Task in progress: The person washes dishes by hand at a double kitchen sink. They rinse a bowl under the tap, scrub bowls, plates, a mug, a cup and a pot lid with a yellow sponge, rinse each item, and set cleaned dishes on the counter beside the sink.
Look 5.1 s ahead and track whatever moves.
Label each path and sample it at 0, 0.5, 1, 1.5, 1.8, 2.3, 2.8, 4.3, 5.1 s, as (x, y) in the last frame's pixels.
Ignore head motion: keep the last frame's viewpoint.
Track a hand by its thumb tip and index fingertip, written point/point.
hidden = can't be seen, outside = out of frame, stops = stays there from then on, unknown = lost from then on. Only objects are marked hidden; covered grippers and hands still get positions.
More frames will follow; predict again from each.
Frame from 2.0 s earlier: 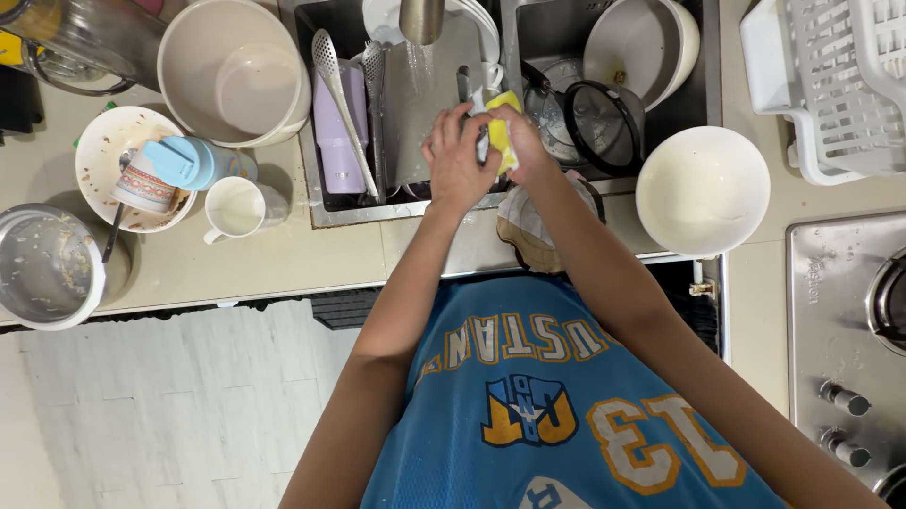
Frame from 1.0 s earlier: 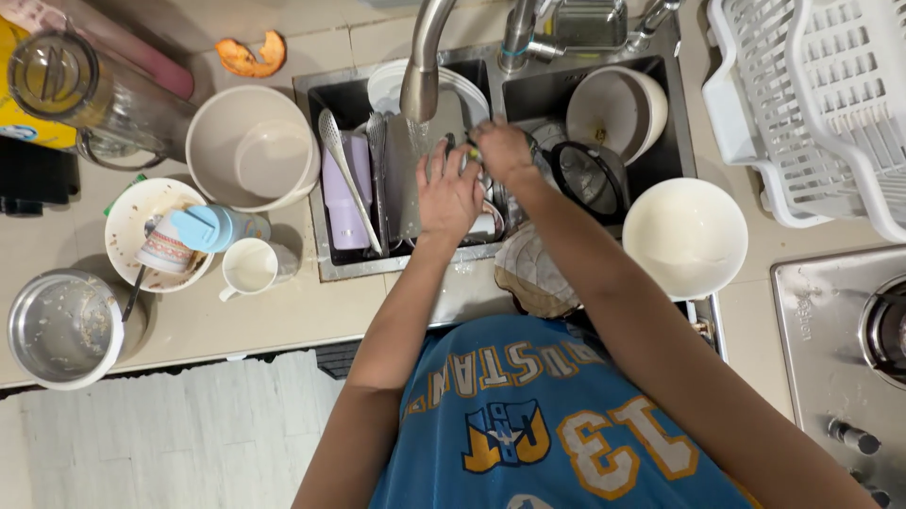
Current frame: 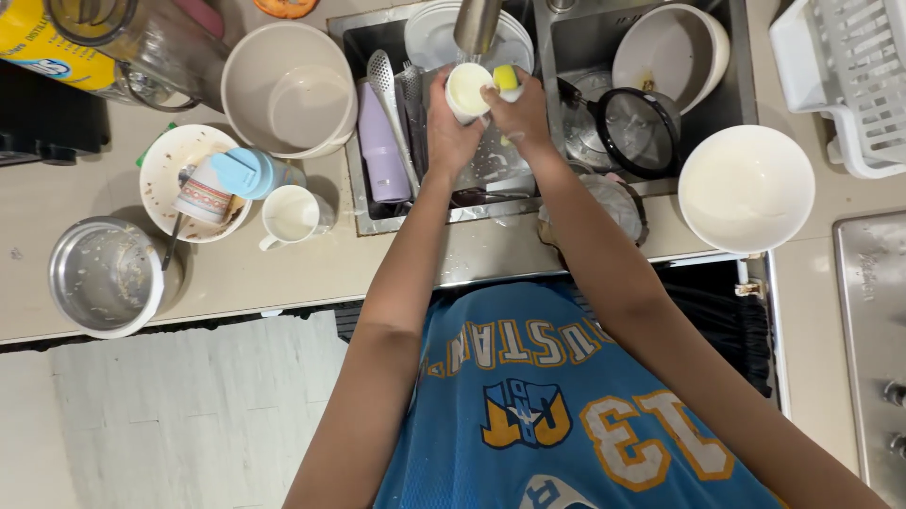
yellow sponge: (505, 79) (523, 106) (538, 127) (544, 112) (559, 132) (562, 166) (510, 174) (634, 94) (718, 13)
small white cup: (469, 92) (480, 117) (491, 117) (527, 140) (539, 166) (536, 195) (476, 206) stops
left hand: (488, 112)/(443, 70) (486, 126)/(468, 95) (481, 104)/(480, 95) (502, 126)/(513, 132) (539, 171)/(539, 147) (542, 224)/(536, 159) (450, 219)/(475, 174) (631, 116)/(638, 67) outside
right hand: (483, 85)/(493, 73) (537, 78)/(521, 80) (543, 92)/(532, 100) (539, 119)/(548, 120) (562, 114)/(565, 126) (563, 143)/(562, 139) (516, 156)/(516, 149) (631, 80)/(619, 85) outside

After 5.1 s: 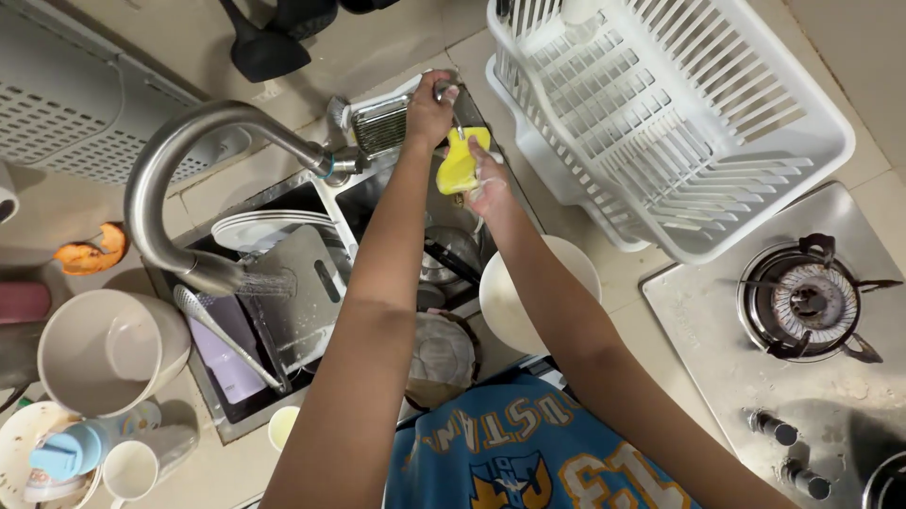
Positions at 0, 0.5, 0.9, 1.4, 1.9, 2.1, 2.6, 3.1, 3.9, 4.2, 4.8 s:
yellow sponge: (462, 160) (462, 166) (458, 178) (386, 237) (301, 284) (287, 286) (281, 294) (291, 290) (387, 261) (461, 254) (524, 254)
large white bowl: (541, 294) (541, 294) (541, 294) (541, 294) (541, 294) (541, 294) (541, 294) (541, 294) (541, 294) (541, 294) (525, 282)
left hand: (448, 91)/(444, 75) (451, 89)/(447, 79) (434, 105)/(435, 95) (354, 214)/(380, 224) (274, 291)/(289, 278) (262, 299)/(277, 286) (246, 286)/(260, 290) (260, 284)/(275, 278) (368, 265)/(389, 256) (444, 251)/(454, 243) (495, 311)/(480, 270)
right hand: (474, 143)/(457, 147) (472, 146)/(456, 146) (461, 177)/(445, 155) (383, 241)/(377, 228) (302, 287)/(292, 278) (276, 279)/(269, 278) (259, 281)/(259, 285) (285, 264)/(280, 267) (367, 247)/(371, 254) (453, 248)/(455, 250) (523, 273)/(522, 230)

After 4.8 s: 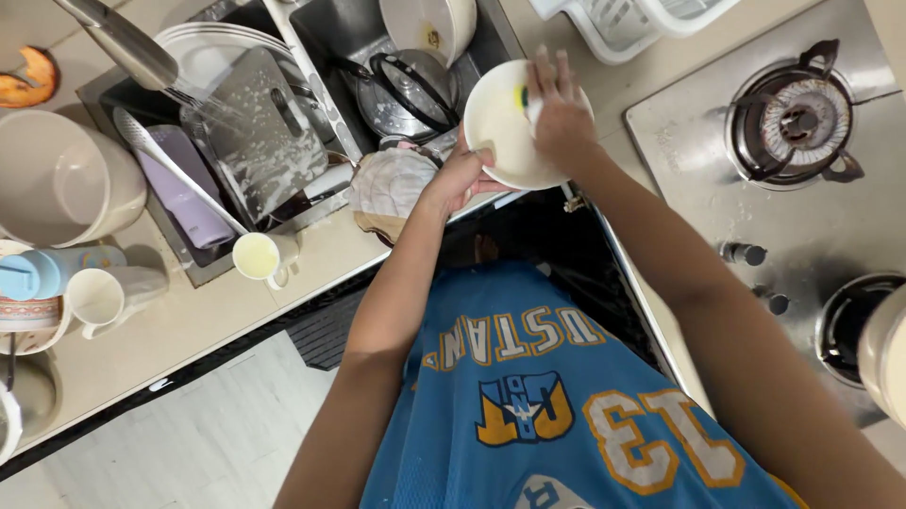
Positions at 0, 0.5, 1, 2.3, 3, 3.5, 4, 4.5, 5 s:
yellow sponge: (529, 99) (382, 84) (273, 78) (252, 77) (377, 0) (337, 48) outside outside outside
large white bowl: (527, 124) (434, 99) (257, 115) (275, 91) (345, 72) (356, 51) (341, 60) (371, 63) (356, 41)
left hand: (490, 159)/(477, 115) (373, 100)/(375, 89) (215, 131)/(230, 122) (232, 114)/(252, 106) (302, 94)/(282, 71) (326, 86)/(344, 76) (304, 99)/(339, 92) (344, 61)/(363, 67) (327, 76)/(352, 79)
right hand: (526, 123)/(529, 67) (380, 107)/(381, 27) (273, 114)/(273, 83) (284, 108)/(252, 68) (359, 55)/(378, 17) (350, 57)/(345, 26) outside (349, 3)/outside outside

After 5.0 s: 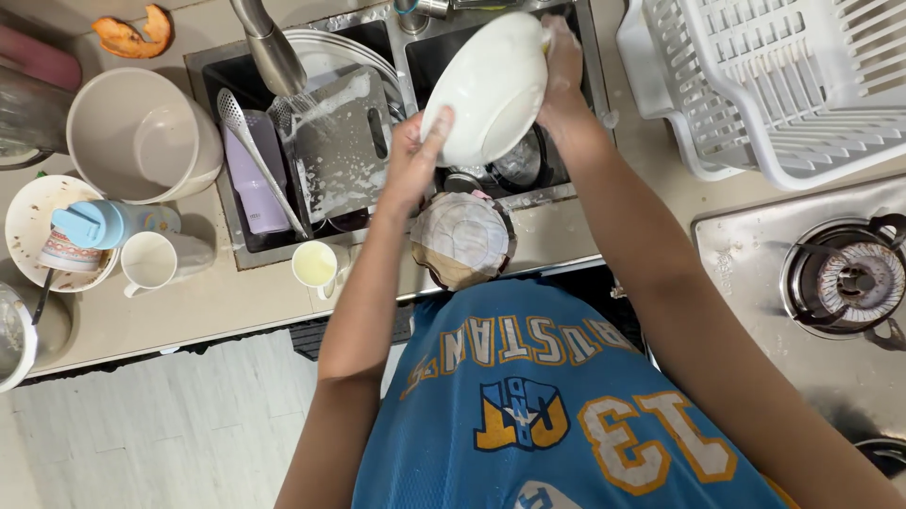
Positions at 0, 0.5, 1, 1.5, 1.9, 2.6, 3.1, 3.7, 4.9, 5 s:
yellow sponge: (548, 42) (491, 95) (518, 57) (514, 65) (508, 60) (430, 100) (448, 75) (422, 98) (377, 149) (378, 123)
large white bowl: (486, 92) (475, 62) (476, 127) (468, 95) (421, 111) (344, 121) (372, 89) (329, 111) (351, 140) (371, 144)
left hand: (448, 115)/(464, 120) (448, 105)/(456, 102) (457, 141)/(455, 132) (420, 119)/(438, 133) (326, 105)/(361, 103) (236, 134)/(272, 118) (231, 132)/(287, 126) (271, 140)/(277, 120) (278, 124)/(342, 136) (310, 125)/(363, 134)
right hand: (544, 17)/(528, 23) (490, 91)/(497, 61) (518, 7)/(519, 31) (507, 76)/(516, 54) (520, 46)/(507, 38) (408, 126)/(416, 96) (420, 107)/(436, 80) (397, 114)/(413, 89) (387, 170)/(370, 131) (369, 142)/(372, 96)

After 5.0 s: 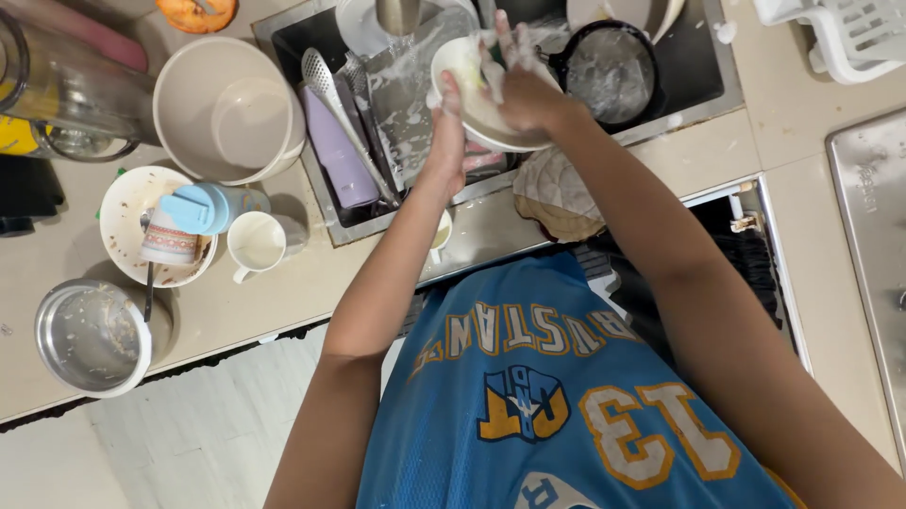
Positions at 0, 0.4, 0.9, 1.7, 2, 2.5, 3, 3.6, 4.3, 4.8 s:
yellow sponge: (490, 73) (562, 103) outside outside (617, 77) (677, 22) (646, 66) (666, 47) (563, 116) (450, 137)
large white bowl: (494, 93) (553, 75) (616, 65) (638, 91) (618, 95) (623, 83) (612, 42) (574, 115) (462, 147) (374, 184)
left hand: (442, 72)/(474, 86) (478, 44)/(533, 64) (576, 69)/(585, 72) (626, 98)/(625, 91) (604, 79)/(609, 73) (588, 97)/(595, 106) (573, 72)/(578, 68) (484, 108)/(504, 110) (398, 179)/(380, 156) (311, 231)/(298, 221)
right hand: (481, 94)/(482, 43) (558, 146)/(552, 93) outside outside (604, 79)/(599, 62) outside (618, 75)/(629, 54) (679, 21)/(667, 25) (535, 127)/(531, 119) (414, 153)/(424, 129)

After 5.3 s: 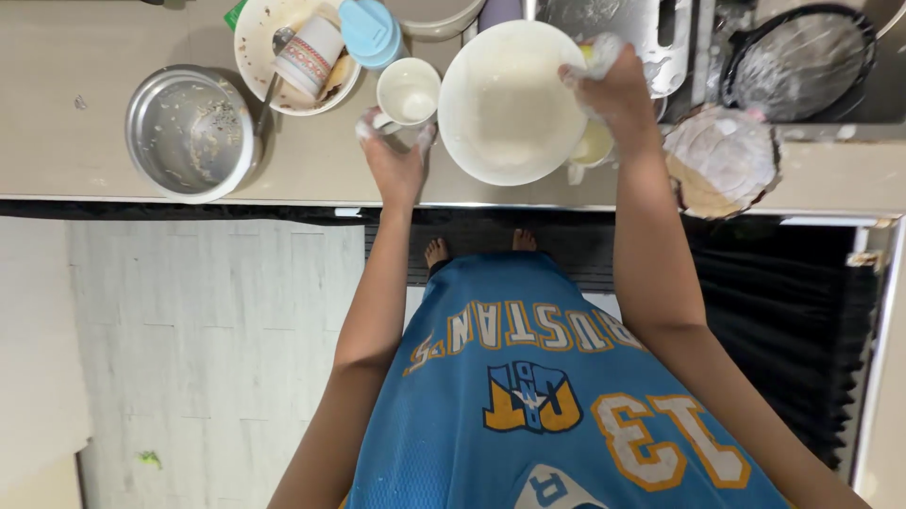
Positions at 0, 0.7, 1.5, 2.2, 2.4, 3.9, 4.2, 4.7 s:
yellow sponge: (595, 59) (630, 116) (593, 112) (648, 72) (651, 72) (626, 20) (619, 38) (655, 25)
large white bowl: (514, 103) (549, 123) (521, 137) (416, 157) stops
white mug: (408, 95) (436, 123) (500, 103) (591, 33) outside (607, 46) (596, 65) (613, 38)
left hand: (429, 132)/(373, 114) (448, 153)/(410, 117) (506, 148)/(485, 117) (594, 60)/(562, 68) (599, 32)/(566, 47) (619, 28)/(620, 14) (611, 37)/(616, 23) (593, 50)/(600, 44)
right hand: (558, 73)/(572, 59) (592, 110)/(610, 101) (566, 113)/(580, 106) (646, 39)/(646, 55) (643, 45)/(639, 63) outside/(612, 0) (596, 39)/(591, 49) outside

